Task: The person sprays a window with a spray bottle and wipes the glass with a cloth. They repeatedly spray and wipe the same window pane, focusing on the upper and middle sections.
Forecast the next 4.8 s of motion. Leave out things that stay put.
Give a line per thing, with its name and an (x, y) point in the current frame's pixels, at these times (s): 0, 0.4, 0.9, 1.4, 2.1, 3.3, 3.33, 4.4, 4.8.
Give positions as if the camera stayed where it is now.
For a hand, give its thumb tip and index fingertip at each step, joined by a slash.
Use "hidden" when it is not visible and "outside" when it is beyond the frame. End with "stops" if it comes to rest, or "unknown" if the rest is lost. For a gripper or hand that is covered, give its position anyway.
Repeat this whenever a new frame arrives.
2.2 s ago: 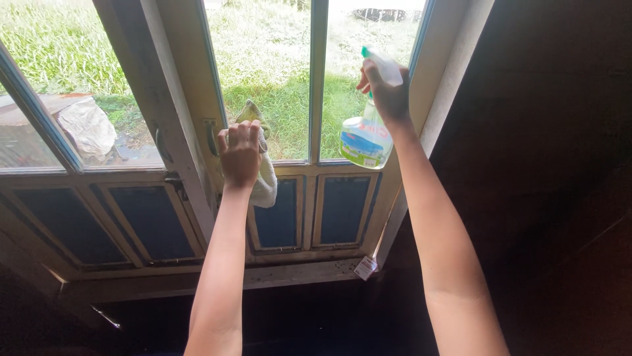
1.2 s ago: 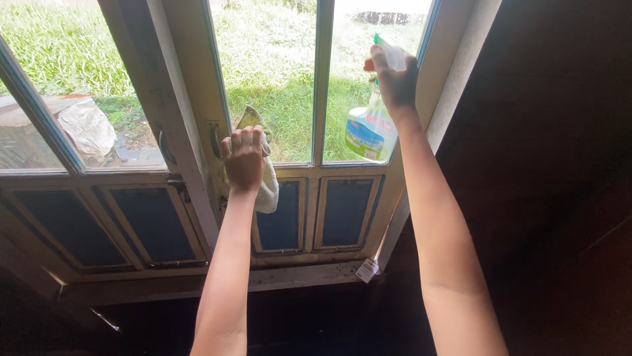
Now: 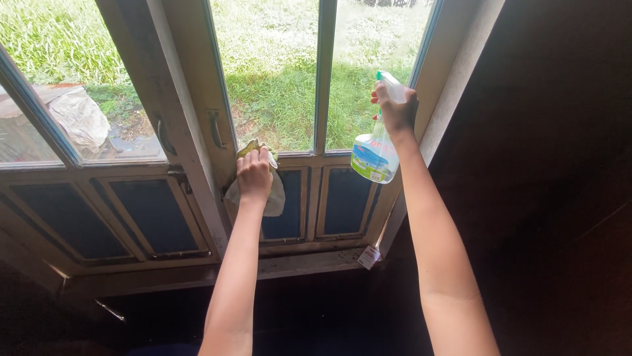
clear spray bottle with green nozzle: (379, 138) (377, 149) (375, 157) (377, 160) (369, 162) (374, 170) (374, 170) (379, 120) (376, 102)
right hand: (376, 81)/(374, 91) (371, 94)/(369, 103) (368, 106)/(366, 116) (370, 109)/(368, 117) (364, 112)/(362, 120) (375, 120)/(372, 125) (375, 120)/(372, 125) (386, 62)/(388, 63) (388, 38)/(384, 44)

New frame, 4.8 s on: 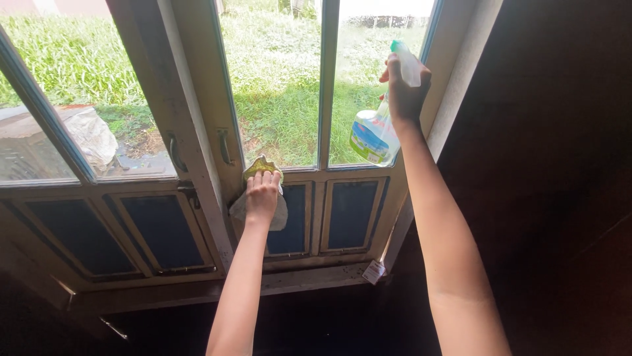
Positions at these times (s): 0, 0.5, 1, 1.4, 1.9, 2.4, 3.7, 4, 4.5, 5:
clear spray bottle with green nozzle: (381, 117) (375, 148) (369, 189) (372, 194) (379, 168) (393, 108) (369, 164) (368, 161) (370, 153) (370, 103)
right hand: (392, 57)/(388, 61) (374, 95)/(373, 102) (353, 142)/(353, 153) (353, 148)/(354, 157) (360, 116)/(362, 124) (391, 38)/(392, 37) (361, 110)/(362, 118) (361, 112)/(363, 121) (373, 91)/(370, 99) (384, 32)/(378, 39)

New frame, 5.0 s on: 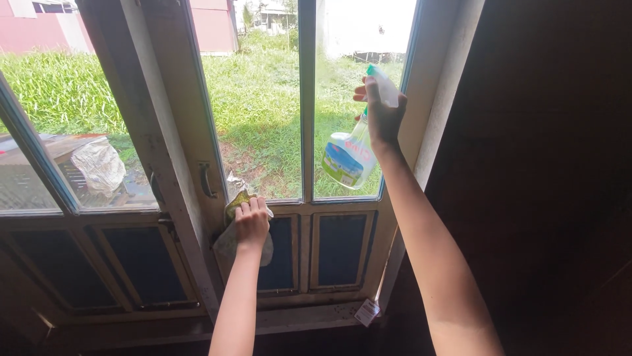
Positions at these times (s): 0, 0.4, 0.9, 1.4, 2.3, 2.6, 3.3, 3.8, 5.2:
clear spray bottle with green nozzle: (355, 140) (358, 166) (370, 204) (367, 182) (361, 155) (362, 142) (367, 145) (364, 160) (367, 184)
pale green cleaning cloth: (246, 231) (246, 231) (246, 229) (246, 226) (246, 227) (246, 227) (246, 230) (249, 227) (262, 232)
left hand: (260, 206)/(260, 204) (259, 206)/(259, 201) (260, 206)/(259, 201) (260, 206)/(260, 203) (259, 208)/(259, 202) (259, 209)/(258, 203) (260, 211)/(259, 204) (264, 215)/(261, 202) (273, 219)/(263, 205)
right hand: (365, 78)/(361, 83) (350, 102)/(357, 113) (338, 150)/(341, 162) (343, 124)/(343, 133) (362, 94)/(359, 102) (359, 82)/(365, 87) (366, 87)/(367, 93) (358, 100)/(363, 104) (356, 129)/(355, 142)

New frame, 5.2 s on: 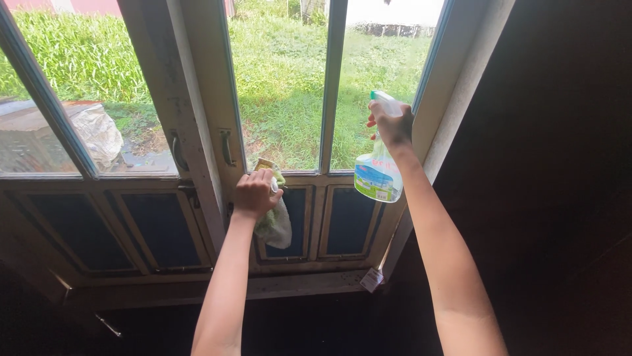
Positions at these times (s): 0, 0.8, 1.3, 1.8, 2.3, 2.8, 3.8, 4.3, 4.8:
clear spray bottle with green nozzle: (379, 158) (386, 97) (386, 114) (383, 147) (374, 187) (373, 207) (373, 145) (378, 106) (381, 104)
pale green cleaning cloth: (270, 206) (269, 175) (267, 178) (271, 198) (275, 214) (275, 224) (277, 176) (275, 181) (278, 198)
left hand: (280, 194)/(271, 179) (275, 154)/(265, 143) (275, 158)/(264, 143) (276, 182)/(266, 168) (281, 200)/(271, 186) (282, 210)/(272, 197) (282, 159)/(271, 145) (275, 156)/(269, 141) (282, 173)/(271, 166)
right hand: (370, 100)/(369, 115) (394, 30)/(387, 29) (395, 51)/(401, 49) (388, 91)/(389, 94) (363, 136)/(364, 145) (354, 159)/(356, 170) (361, 86)/(360, 97) (392, 38)/(400, 38) (378, 47)/(381, 36)

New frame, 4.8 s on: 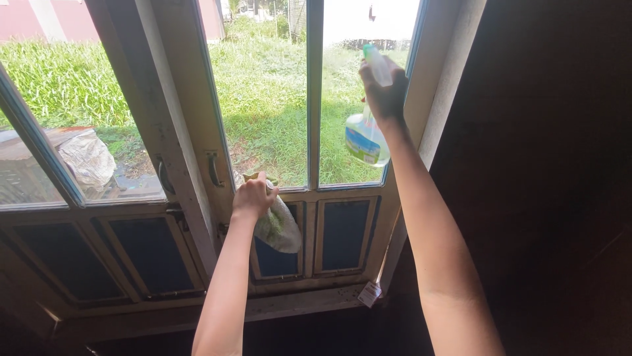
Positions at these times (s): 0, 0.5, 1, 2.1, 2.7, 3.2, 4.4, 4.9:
clear spray bottle with green nozzle: (370, 119) (368, 120) (366, 145) (364, 180) (362, 197) (338, 201) (314, 210) (314, 210)
pale green cleaning cloth: (274, 215) (273, 217) (274, 215) (276, 214) (276, 215) (284, 229) (280, 252) (283, 251)
left hand: (277, 189)/(265, 183) (277, 191)/(266, 185) (278, 194)/(266, 189) (278, 197)/(268, 191) (278, 200)/(269, 193) (279, 203)/(280, 184) (316, 214)/(308, 201) (317, 222)/(308, 202)
right hand: (364, 66)/(366, 55) (398, 59)/(412, 62) (379, 84)/(380, 90) (352, 134)/(351, 139) (349, 155)/(349, 159) (331, 162)/(337, 160) (293, 168)/(299, 168) (296, 168)/(303, 172)

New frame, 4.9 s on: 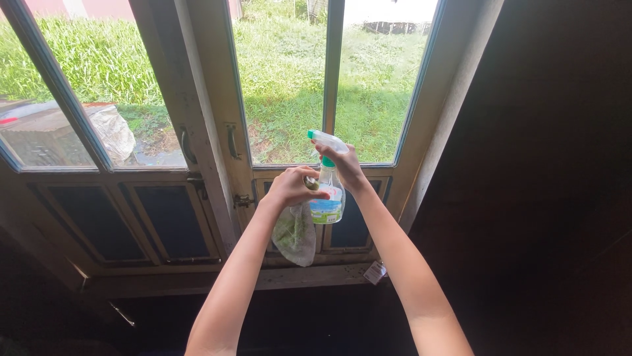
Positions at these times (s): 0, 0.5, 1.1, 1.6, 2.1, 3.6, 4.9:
clear spray bottle with green nozzle: (327, 186) (308, 177) (287, 157) (288, 152) (289, 145) (270, 172) (272, 167)
pale green cleaning cloth: (295, 223) (282, 223) (288, 206) (302, 205) (314, 201) (380, 127) (392, 57)
left hand: (330, 197)/(321, 178) (316, 188)/(304, 180) (300, 158)/(282, 162) (302, 147)/(291, 168) (305, 152)/(286, 162) (280, 168)/(264, 156) (280, 167)/(268, 164)
right hand: (312, 144)/(318, 148) (315, 151)/(322, 138) (328, 166)/(336, 157) (293, 205)/(300, 179) (307, 191)/(303, 182) (381, 127)/(376, 115) (377, 66)/(363, 55)

